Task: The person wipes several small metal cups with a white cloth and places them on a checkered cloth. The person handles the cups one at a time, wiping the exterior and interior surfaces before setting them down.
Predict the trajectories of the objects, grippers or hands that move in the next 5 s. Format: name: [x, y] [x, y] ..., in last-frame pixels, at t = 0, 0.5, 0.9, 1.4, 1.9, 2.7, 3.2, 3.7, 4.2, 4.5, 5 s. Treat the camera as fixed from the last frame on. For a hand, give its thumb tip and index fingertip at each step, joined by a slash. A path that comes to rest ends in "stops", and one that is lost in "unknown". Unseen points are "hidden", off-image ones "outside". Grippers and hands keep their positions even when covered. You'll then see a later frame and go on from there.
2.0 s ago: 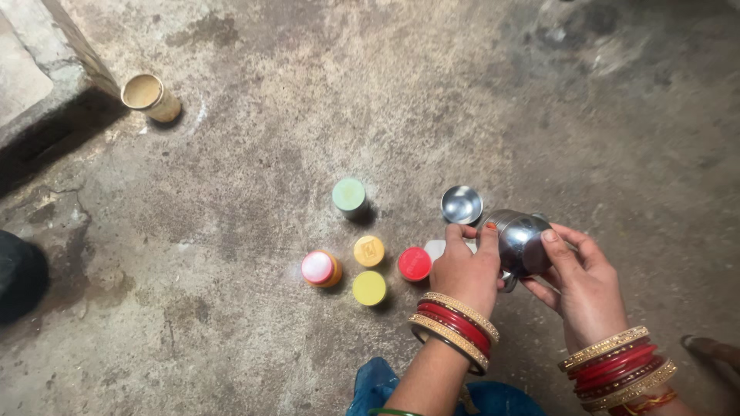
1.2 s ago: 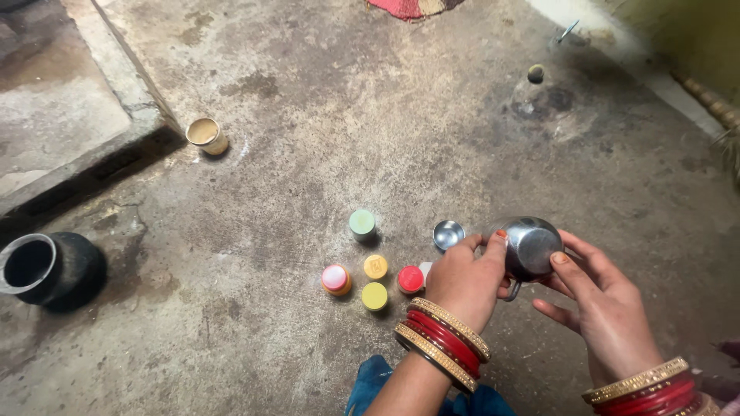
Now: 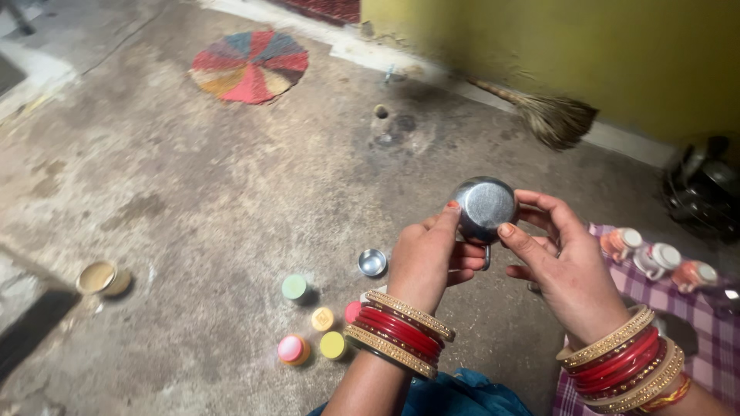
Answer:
steel cup with handle: [483, 209] [526, 239] [627, 246] [731, 244] outside [702, 243] outside outside outside outside outside
left hand: [447, 206]/[471, 232] [484, 234]/[509, 268] [566, 243]/[583, 269] [662, 241]/[651, 258] [683, 247]/[658, 263] [657, 251]/[630, 265] [686, 260]/[654, 270] outside/[715, 293] outside/[737, 299] outside outside
right hand: [509, 229]/[515, 203] [548, 263]/[563, 234] [632, 276]/[639, 249] [710, 270]/[716, 246] [699, 279]/[739, 248] [652, 288]/[721, 271] [676, 293]/outside outside outside outside outside

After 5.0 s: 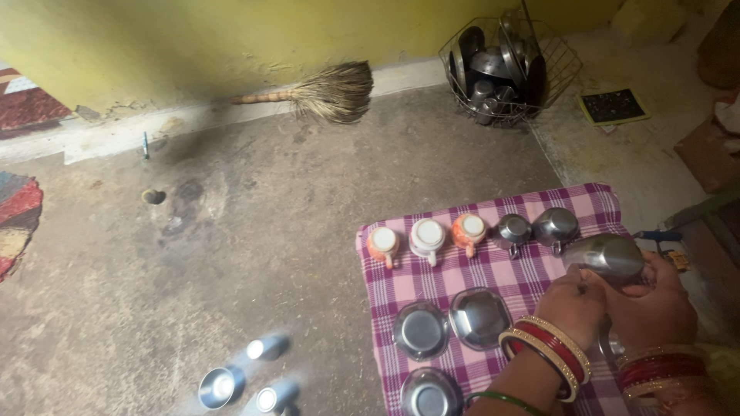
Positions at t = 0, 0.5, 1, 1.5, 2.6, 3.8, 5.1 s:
steel cup with handle: [606, 259] [598, 240] [599, 219] [596, 227] [604, 226] stops
left hand: [594, 279]/[588, 283] [584, 253]/[581, 256] [589, 243]/[583, 249] [598, 238]/[578, 238] [565, 238]/[555, 241] [503, 272]/[491, 255] outside/[305, 410]
right hand: [584, 280]/[638, 262] [583, 257]/[627, 244] [585, 234]/[633, 225] [587, 243]/[625, 231] [592, 257]/[636, 246] [555, 290]/[588, 260] outside/[369, 401]

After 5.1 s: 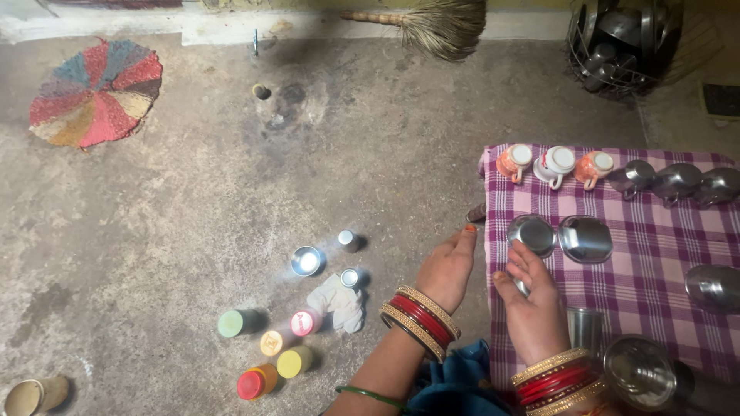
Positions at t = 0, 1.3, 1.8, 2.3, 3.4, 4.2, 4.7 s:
octagonal steel bowl: [532, 236] [532, 236] [532, 236] [532, 236] [514, 243] [491, 244] [463, 246]
left hand: [468, 225]/[473, 236] [497, 260]/[493, 248] [495, 286]/[498, 269] [480, 299]/[495, 275] [490, 265]/[494, 247] [477, 250]/[467, 234] [448, 258]/[443, 238]
right hand: [497, 275]/[515, 244] [514, 261]/[538, 237] [502, 283]/[516, 264] [504, 280]/[515, 272] [510, 252]/[532, 233] [485, 255]/[500, 235] [456, 256]/[468, 236]

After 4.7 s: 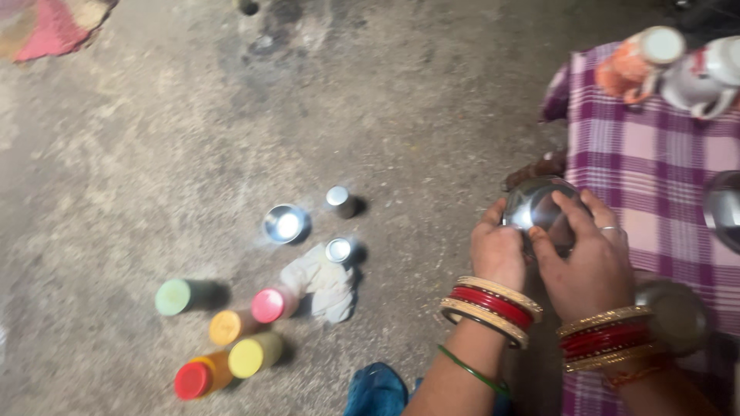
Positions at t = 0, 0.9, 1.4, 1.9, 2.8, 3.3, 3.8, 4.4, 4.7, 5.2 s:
octagonal steel bowl: [542, 215] [416, 200] [369, 206] [343, 223] [319, 273] [310, 291] [313, 292] [316, 293] [316, 290] [301, 269]
white cloth: [320, 283] [320, 283] [320, 283] [320, 283] [320, 283] [320, 283] [320, 283] [321, 272] [326, 267] [262, 275]
left hand: [512, 233]/[502, 199] [389, 218]/[386, 194] [342, 222]/[342, 204] [318, 236]/[321, 229] [304, 289]/[303, 280] [297, 307]/[297, 299] [298, 308]/[298, 300] [300, 308]/[299, 301] [300, 304]/[301, 298] [290, 282]/[291, 276]
right hand: [532, 232]/[560, 196] [398, 212]/[411, 180] [353, 218]/[359, 186] [333, 240]/[334, 212] [338, 260]/[338, 243] [343, 285]/[326, 252] [358, 289]/[345, 253] [368, 298]/[356, 262] [373, 268]/[367, 260] [334, 253]/[321, 236]

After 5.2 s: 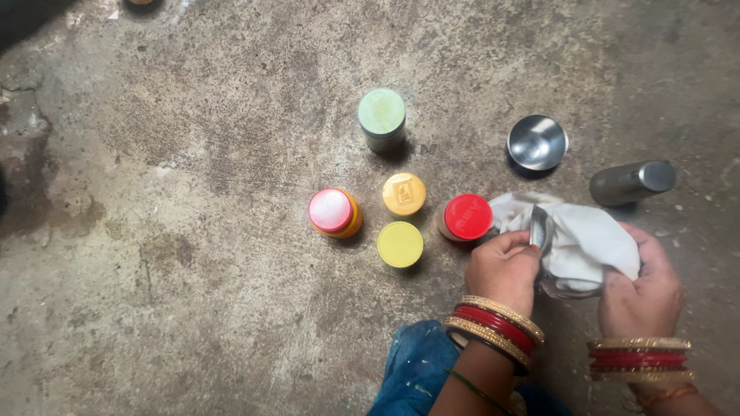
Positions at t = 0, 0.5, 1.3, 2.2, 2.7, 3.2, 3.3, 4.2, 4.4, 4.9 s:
octagonal steel bowl: [541, 237] [642, 278] [665, 247] [674, 248] [652, 234] [682, 236] [681, 238] [626, 224] [639, 232] [623, 217]
white cloth: [578, 243] [682, 215] outside outside [698, 189] [705, 178] [673, 189] [697, 213] [687, 206] [694, 249]
left hand: [535, 249]/[529, 237] [640, 258]/[641, 244] [662, 220]/[655, 196] [672, 215]/[666, 193] [638, 223]/[634, 202] [675, 226]/[667, 208] [667, 230]/[662, 214] [625, 183]/[580, 179] [656, 197]/[609, 179] [635, 184]/[592, 168]
right hand: [616, 266]/[618, 230] [689, 242]/[678, 207] outside/[691, 177] outside/[716, 159] outside/[688, 180] outside/[703, 161] outside/[682, 176] [683, 229]/[674, 210] [643, 208]/[633, 195] outside/[649, 218]

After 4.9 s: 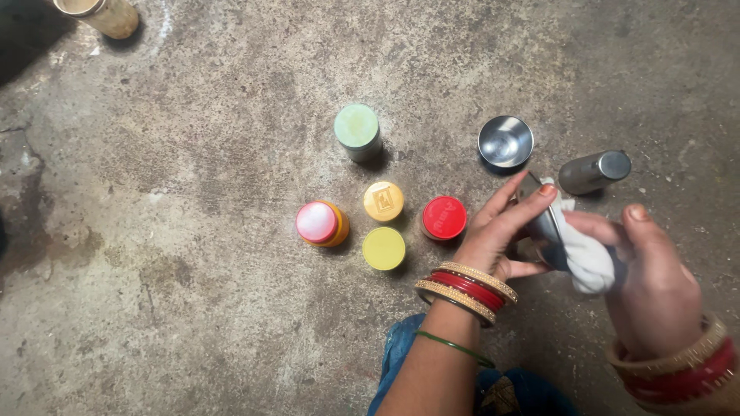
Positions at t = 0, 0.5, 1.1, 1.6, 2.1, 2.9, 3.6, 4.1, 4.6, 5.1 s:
octagonal steel bowl: [545, 220] [542, 223] [559, 223] [534, 221] [533, 222] [625, 232] outside outside outside outside
white cloth: [582, 252] [573, 263] [496, 194] [568, 272] [546, 251] stops
left hand: [542, 195]/[526, 173] [549, 204]/[527, 173] [570, 207]/[539, 173] [550, 194]/[516, 180] [546, 192]/[504, 184] [583, 198]/[571, 200] outside/[705, 213] outside outside outside
right hand: [638, 210]/[572, 218] [612, 234]/[561, 246] [602, 212]/[556, 224] [620, 224]/[565, 240] [591, 221]/[563, 219] [688, 240]/[672, 219] outside outside outside outside

